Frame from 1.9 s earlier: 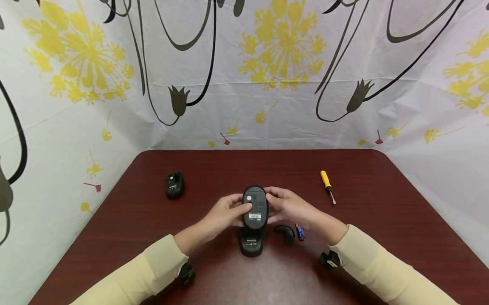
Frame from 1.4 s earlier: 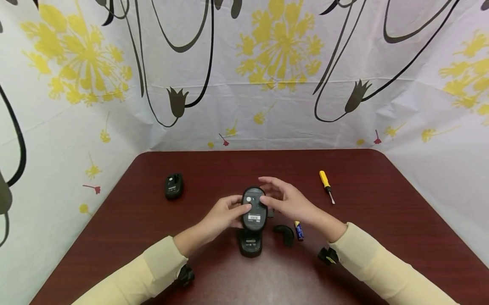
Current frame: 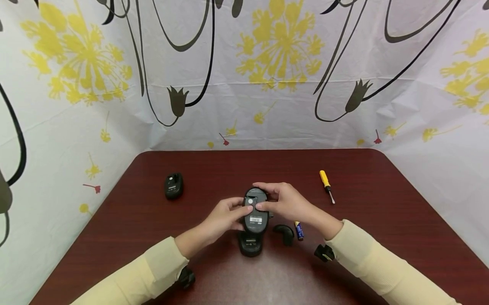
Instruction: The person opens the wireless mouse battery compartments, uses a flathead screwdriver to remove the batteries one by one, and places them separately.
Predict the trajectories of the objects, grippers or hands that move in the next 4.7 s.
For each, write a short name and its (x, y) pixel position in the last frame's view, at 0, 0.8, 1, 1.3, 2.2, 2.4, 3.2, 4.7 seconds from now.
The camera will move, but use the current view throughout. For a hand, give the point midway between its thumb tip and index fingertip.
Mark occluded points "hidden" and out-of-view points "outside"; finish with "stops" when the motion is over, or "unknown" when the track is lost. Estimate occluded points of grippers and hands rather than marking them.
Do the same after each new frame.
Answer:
curved dark gray battery cover: (259, 194) (259, 192) (259, 191) (259, 190) (263, 179) (266, 173) (270, 169) (267, 183)
right hand: (258, 195) (258, 193) (258, 192) (260, 190) (270, 176) (274, 171) (279, 166) (274, 181)

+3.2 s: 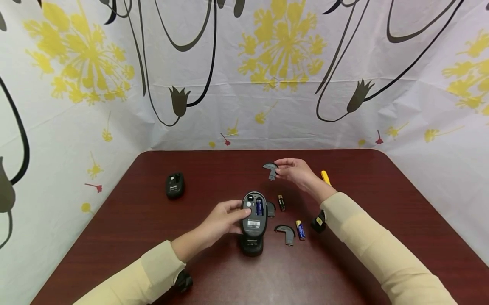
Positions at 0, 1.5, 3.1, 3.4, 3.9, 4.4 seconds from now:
curved dark gray battery cover: (271, 169) (268, 183) stops
right hand: (281, 166) (276, 181) (277, 182) (277, 180) (287, 170) (309, 166)

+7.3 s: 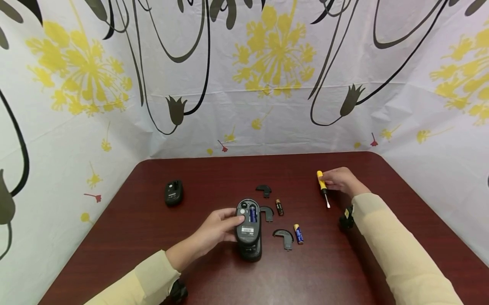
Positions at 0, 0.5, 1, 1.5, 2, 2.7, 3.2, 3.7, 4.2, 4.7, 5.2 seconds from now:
black wireless mouse with gray underside: (248, 221) (248, 222) (248, 221) (247, 222) (248, 222) (249, 222) (250, 222) (249, 221) (250, 224) (249, 228) (251, 231)
yellow-handled flathead screwdriver: (322, 186) (318, 180) (307, 174) (291, 169) (279, 169) (263, 179) (256, 185) (249, 194) (249, 193) (250, 188) (252, 187)
blue AA battery: (253, 213) (253, 214) (252, 214) (252, 214) (252, 214) (254, 214) (254, 213) (254, 213) (255, 217) (254, 220) (256, 224)
left hand: (248, 215) (249, 215) (249, 215) (249, 216) (250, 216) (251, 216) (251, 216) (250, 215) (251, 219) (250, 221) (251, 225)
right hand: (325, 176) (321, 170) (311, 163) (302, 156) (291, 153) (275, 170) (268, 179) (257, 197) (257, 196) (262, 180) (263, 172)

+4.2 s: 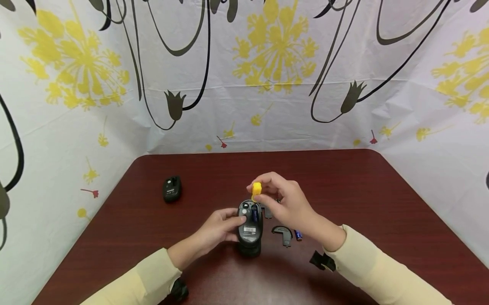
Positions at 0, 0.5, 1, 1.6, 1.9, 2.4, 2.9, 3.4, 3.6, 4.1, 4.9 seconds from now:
yellow-handled flathead screwdriver: (256, 192) (259, 187) (261, 185) (261, 185) (259, 186) (259, 189) (258, 190) (258, 190) (259, 188) (262, 183) (288, 170)
right hand: (258, 193) (263, 177) (264, 169) (263, 171) (262, 173) (260, 179) (259, 181) (260, 181) (261, 178) (266, 169) (292, 155)

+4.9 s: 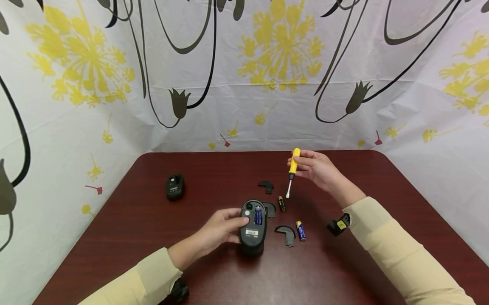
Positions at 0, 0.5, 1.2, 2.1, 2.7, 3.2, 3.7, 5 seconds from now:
yellow-handled flathead screwdriver: (293, 170) (314, 171) (334, 181) (338, 191) (336, 192) (335, 192) (339, 193) (345, 196)
right hand: (297, 155) (322, 156) (335, 168) (334, 180) (332, 181) (332, 183) (333, 183) (330, 177)

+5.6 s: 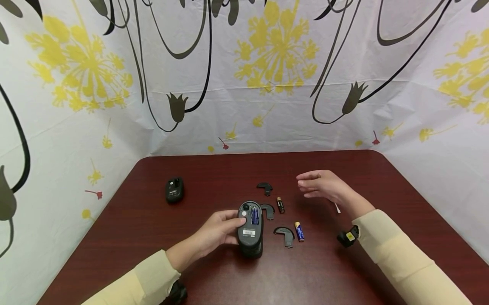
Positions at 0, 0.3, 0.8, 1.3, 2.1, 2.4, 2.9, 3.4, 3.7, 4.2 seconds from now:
blue AA battery: (254, 216) (256, 216) (257, 217) (256, 220) (257, 221) (257, 222) (258, 221) (265, 208) (275, 198) (289, 189)
right hand: (304, 180) (292, 186) (274, 198) (264, 210) (261, 217) (261, 218) (262, 214) (271, 201) (280, 191) (290, 182)

